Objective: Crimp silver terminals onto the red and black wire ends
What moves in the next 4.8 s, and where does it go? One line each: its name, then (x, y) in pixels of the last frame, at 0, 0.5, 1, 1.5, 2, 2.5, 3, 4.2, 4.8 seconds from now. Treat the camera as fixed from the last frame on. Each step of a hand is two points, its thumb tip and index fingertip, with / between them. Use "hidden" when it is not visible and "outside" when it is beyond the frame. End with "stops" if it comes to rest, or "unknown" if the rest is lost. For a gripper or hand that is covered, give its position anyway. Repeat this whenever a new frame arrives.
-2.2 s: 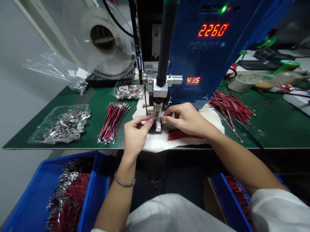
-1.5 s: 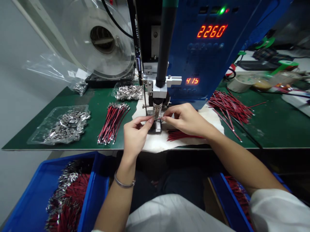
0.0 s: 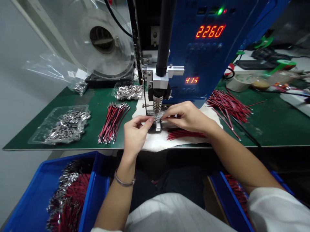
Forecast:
red and black wire pair: (169, 118) (169, 118) (169, 118) (168, 118) (169, 117) (170, 118) (164, 140) (110, 128) hidden
silver terminal: (156, 120) (156, 120) (156, 119) (156, 120) (156, 119) (156, 120) (149, 135) hidden hidden
left hand: (154, 119)/(153, 119) (152, 116)/(151, 119) (149, 115)/(149, 119) (148, 114)/(150, 120) (148, 114)/(149, 121) (141, 114)/(144, 122) (163, 152)/(164, 146) (116, 132)/(112, 146) (110, 116)/(96, 129)
right hand: (166, 120)/(161, 122) (165, 119)/(160, 122) (165, 119)/(161, 122) (165, 120)/(160, 122) (166, 120)/(160, 122) (166, 120)/(161, 122) (162, 139)/(156, 140) (183, 130)/(180, 129) (181, 130)/(178, 131)

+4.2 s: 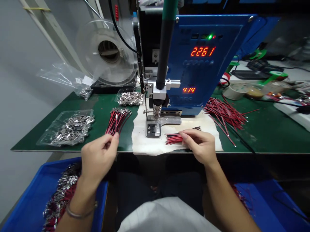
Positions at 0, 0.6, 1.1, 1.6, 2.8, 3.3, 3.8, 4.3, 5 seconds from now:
red and black wire pair: hidden hidden hidden (176, 135) (170, 123) stops
left hand: (119, 136)/(114, 149) (113, 121)/(100, 132) (81, 134)/(72, 131) unknown
right hand: (181, 135)/(178, 135) (179, 135)/(176, 136) (180, 135)/(178, 137) (178, 135)/(175, 133) (167, 124)/(164, 125) (166, 125)/(162, 126) (165, 125)/(161, 125) (163, 123)/(162, 125) (162, 125)/(161, 127)

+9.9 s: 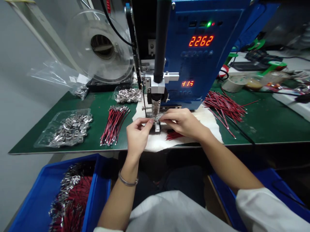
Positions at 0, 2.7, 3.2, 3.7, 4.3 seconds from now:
red and black wire pair: (170, 121) (123, 129) (126, 130) (131, 132) (130, 132)
silver terminal: (155, 121) (114, 125) (124, 119) (133, 114) (133, 112)
right hand: (164, 121)/(159, 123) (127, 133)/(125, 131) unknown

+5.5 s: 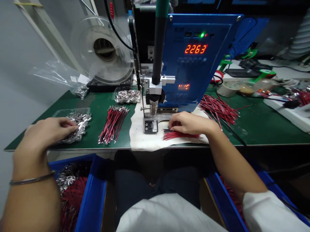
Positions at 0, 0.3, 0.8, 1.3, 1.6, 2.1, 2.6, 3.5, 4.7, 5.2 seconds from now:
red and black wire pair: hidden (173, 129) (171, 127) (166, 120) stops
silver terminal: hidden (74, 117) (142, 111) (151, 119) stops
left hand: (77, 128)/(73, 128) (77, 119)/(74, 119) (143, 113)/(141, 111) (149, 119)/(149, 117) stops
right hand: (173, 128)/(170, 130) (174, 128)/(170, 130) (170, 126)/(166, 128) (162, 120)/(161, 121) (161, 120)/(160, 122) stops

